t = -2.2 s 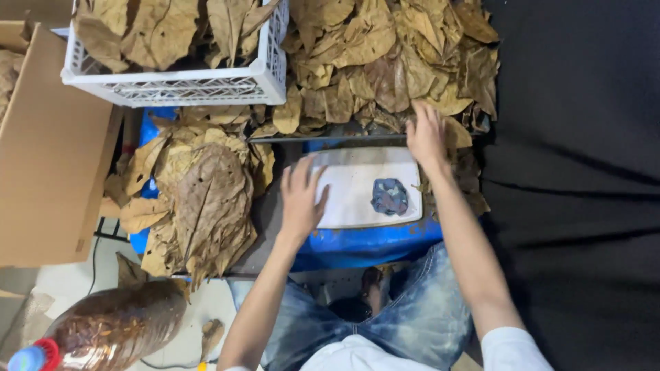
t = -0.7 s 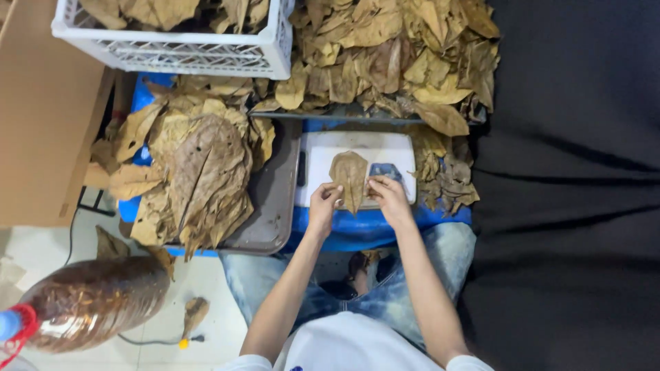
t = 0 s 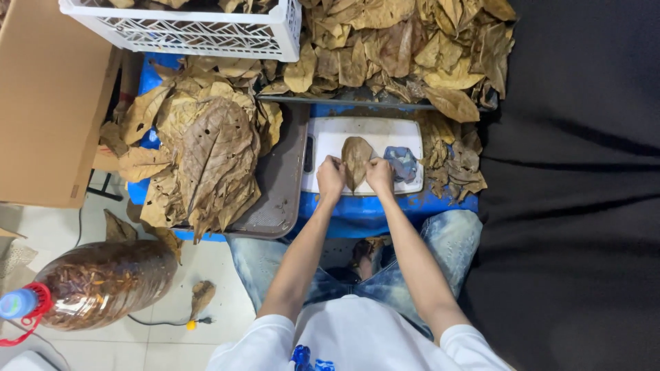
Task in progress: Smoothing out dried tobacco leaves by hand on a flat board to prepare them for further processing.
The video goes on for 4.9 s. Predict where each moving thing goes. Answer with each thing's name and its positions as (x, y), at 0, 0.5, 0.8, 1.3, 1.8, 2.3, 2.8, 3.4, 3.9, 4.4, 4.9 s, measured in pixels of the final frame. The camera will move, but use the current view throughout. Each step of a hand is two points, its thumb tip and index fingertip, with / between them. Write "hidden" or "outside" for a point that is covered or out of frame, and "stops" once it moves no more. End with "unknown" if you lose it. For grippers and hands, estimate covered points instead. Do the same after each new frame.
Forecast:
small brown tobacco leaf: (356, 161) (354, 160) (353, 158) (353, 156) (353, 158) (346, 170) (347, 164) (349, 169) (353, 161) stops
crumpled blue cloth: (401, 164) (401, 164) (401, 164) (401, 164) (401, 164) (401, 164) (401, 164) (401, 164) (401, 164) (394, 163) (356, 185)
left hand: (343, 164)/(340, 166) (355, 172)/(358, 160) (355, 174)/(364, 159) (360, 176)/(366, 160) (362, 178)/(368, 161) (352, 178)/(342, 152) (342, 161)/(338, 157) (346, 177)/(349, 147) (346, 178)/(348, 159) (351, 178)/(354, 160) (345, 182)/(352, 154)
right hand: (365, 161)/(367, 165) (367, 165)/(364, 171) (370, 161)/(368, 163) (362, 148)/(362, 140) (363, 142)/(361, 136) (349, 170)/(347, 150) (346, 171)/(343, 149) (346, 177)/(347, 151) (356, 184)/(354, 171) (385, 173)/(386, 159) (354, 195)/(347, 173)

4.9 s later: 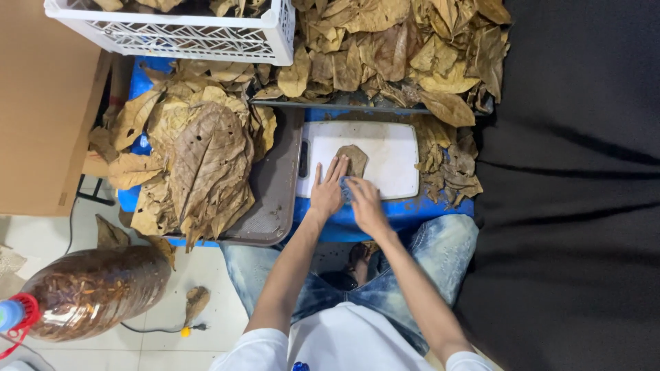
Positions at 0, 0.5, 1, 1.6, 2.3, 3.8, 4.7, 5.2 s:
crumpled blue cloth: (353, 191) (353, 149) (358, 185) (349, 149) (353, 188) (345, 150) (354, 148) (351, 191)
left hand: (341, 187)/(348, 159) (353, 190)/(346, 162) (349, 195)/(345, 162) (354, 193)/(338, 159) (349, 197)/(336, 160) (352, 196)/(336, 157) (349, 197)/(341, 162) (345, 198)/(342, 161)
right hand: (351, 201)/(343, 179) (354, 158)/(348, 136) (360, 199)/(350, 178) (349, 162)/(342, 139) (359, 196)/(343, 176) (344, 162)/(339, 139) (350, 158)/(353, 136) (355, 206)/(346, 183)

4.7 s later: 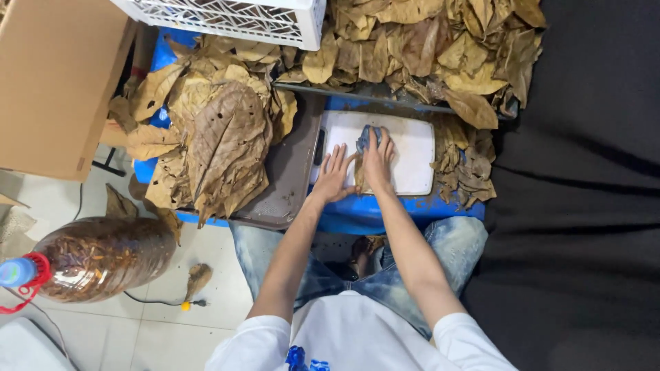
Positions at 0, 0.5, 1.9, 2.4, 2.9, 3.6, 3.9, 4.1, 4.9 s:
small brown tobacco leaf: (360, 170) (371, 162) (364, 159) (361, 165) (366, 155) (359, 163) (366, 157) stops
crumpled blue cloth: (370, 140) (364, 184) (368, 171) (374, 145) (364, 176) (367, 149) (363, 180) (364, 171) (363, 173)
right hand: (364, 151)/(370, 129) (366, 199)/(358, 175) (368, 181)/(366, 155) (371, 156)/(373, 132) (363, 188)/(359, 166) (366, 159)/(366, 135) (364, 194)/(358, 173) (366, 182)/(359, 158) (362, 185)/(360, 160)

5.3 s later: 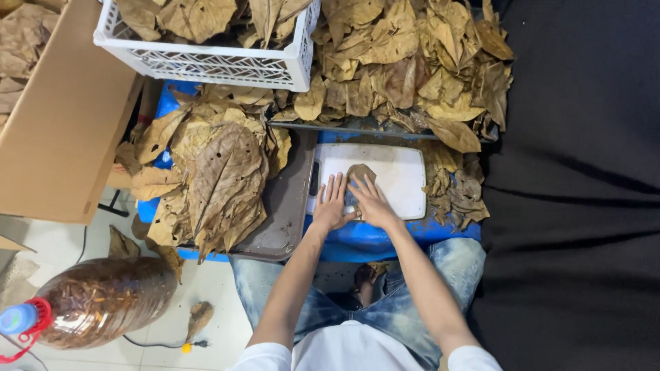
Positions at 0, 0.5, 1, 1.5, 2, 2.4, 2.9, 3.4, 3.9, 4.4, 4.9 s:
crumpled blue cloth: (357, 195) (356, 176) (358, 194) (355, 165) (362, 204) (361, 168) (373, 199) (361, 188) (374, 178) (358, 188) (357, 160)
right hand: (362, 205)/(347, 184) (357, 192)/(352, 166) (365, 205)/(350, 183) (349, 181)/(353, 154) (365, 214)/(360, 193) (365, 182)/(358, 156) (372, 211)/(372, 190) (361, 207)/(355, 173) (377, 189)/(375, 165) (360, 194)/(349, 175) (349, 174)/(351, 148)

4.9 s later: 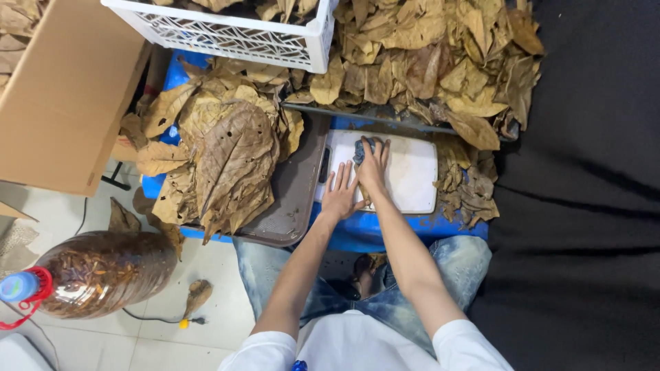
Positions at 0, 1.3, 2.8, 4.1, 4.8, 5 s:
crumpled blue cloth: (367, 150) (377, 153) (370, 197) (374, 197) (391, 164) (414, 187)
right hand: (357, 165)/(362, 138) (376, 162)/(377, 139) (367, 204)/(364, 185) (375, 205)/(368, 183) (387, 173)/(390, 152) (406, 194)/(412, 176)

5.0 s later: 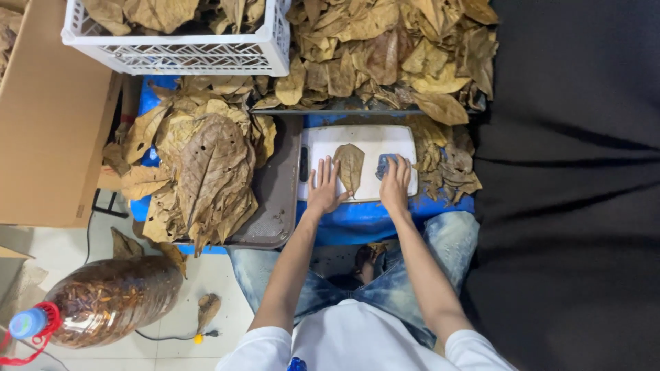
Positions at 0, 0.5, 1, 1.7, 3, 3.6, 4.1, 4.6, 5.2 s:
crumpled blue cloth: (389, 167) (392, 174) (392, 174) (392, 174) (392, 174) (392, 174) (392, 174) (392, 174) (353, 184)
left hand: (353, 192)/(337, 160) (329, 189)/(335, 164) (341, 172)/(337, 165) (337, 187)/(345, 174) (336, 182)/(333, 170) (355, 185)/(350, 167) (351, 194)/(353, 175) (353, 191)/(352, 175) (352, 193)/(346, 167)
right hand: (385, 175)/(387, 157) (344, 192)/(343, 173) (356, 178)/(365, 167) (353, 189)/(351, 173) (338, 197)/(343, 170) (345, 204)/(344, 176) (352, 370)/(381, 335) (404, 169)/(405, 149) (359, 192)/(348, 175)

